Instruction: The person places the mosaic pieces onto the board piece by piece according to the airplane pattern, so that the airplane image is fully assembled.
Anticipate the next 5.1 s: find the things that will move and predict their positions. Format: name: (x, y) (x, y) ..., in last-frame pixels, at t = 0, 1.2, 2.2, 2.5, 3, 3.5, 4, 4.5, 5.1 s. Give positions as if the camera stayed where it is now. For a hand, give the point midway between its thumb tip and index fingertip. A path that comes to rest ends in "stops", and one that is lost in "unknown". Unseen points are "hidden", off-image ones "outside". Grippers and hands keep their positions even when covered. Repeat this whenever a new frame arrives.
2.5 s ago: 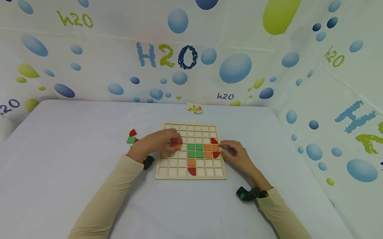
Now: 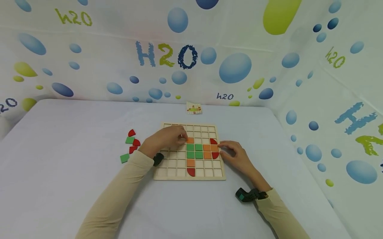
red quarter-circle tile: (136, 142) (136, 142) (136, 142) (137, 143) (138, 142) (140, 143) (141, 142) (143, 141) (146, 140)
left hand: (181, 142) (151, 141) (135, 141) (135, 143) (136, 143) (136, 144) (137, 144) (139, 142) (143, 142)

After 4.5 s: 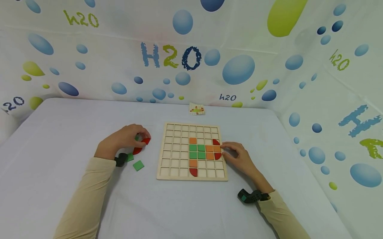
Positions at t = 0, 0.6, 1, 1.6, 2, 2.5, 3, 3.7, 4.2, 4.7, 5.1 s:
red quarter-circle tile: (147, 141) (150, 140) (155, 141) (163, 140) (168, 139) (176, 138) (183, 137) (189, 134) (193, 134) stops
left hand: (142, 142) (146, 142) (151, 142) (160, 142) (164, 141) (173, 140) (179, 139) (185, 136) stops

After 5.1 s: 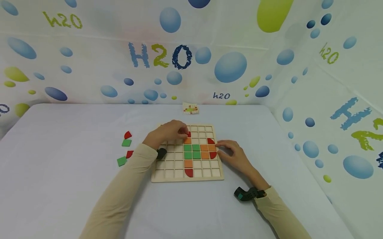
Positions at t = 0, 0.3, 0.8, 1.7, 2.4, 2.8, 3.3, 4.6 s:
left hand: (182, 137) (179, 137) (173, 139) (160, 143) (151, 148) (146, 152) (141, 157) (135, 164)

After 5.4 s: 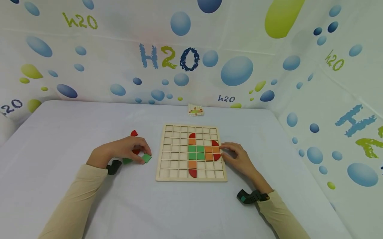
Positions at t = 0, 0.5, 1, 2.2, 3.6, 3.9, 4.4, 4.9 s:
green square tile: (146, 158) (148, 158) (153, 155) (162, 153) (177, 153) (179, 153) (182, 154) (182, 154)
left hand: (142, 160) (144, 160) (148, 157) (159, 154) (174, 155) (175, 156) (177, 155) (173, 154)

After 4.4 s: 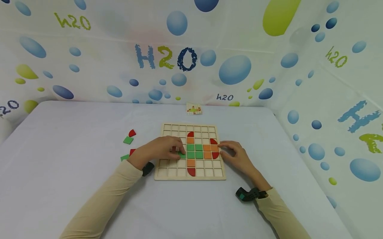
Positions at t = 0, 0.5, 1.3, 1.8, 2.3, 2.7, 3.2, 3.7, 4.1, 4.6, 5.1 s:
green square tile: (128, 140) (128, 140) (128, 140) (128, 140) (128, 140) (128, 141) (127, 141) (131, 142) (135, 143) (139, 144) (144, 144)
left hand: (177, 157) (173, 156) (155, 150) (147, 146) (137, 141) (129, 139) (125, 143) (128, 144) (132, 145) (135, 145) (140, 145)

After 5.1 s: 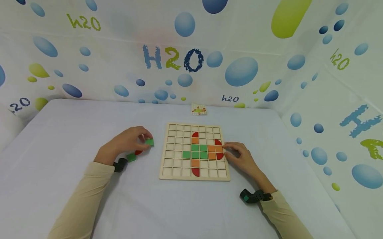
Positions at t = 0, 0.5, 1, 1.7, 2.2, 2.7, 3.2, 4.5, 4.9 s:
green square tile: (150, 143) (156, 144) (162, 145) (174, 146) (181, 147) (185, 148) stops
left hand: (146, 144) (152, 145) (158, 146) (170, 148) (176, 148) (181, 150) (180, 149) (176, 149) (168, 150)

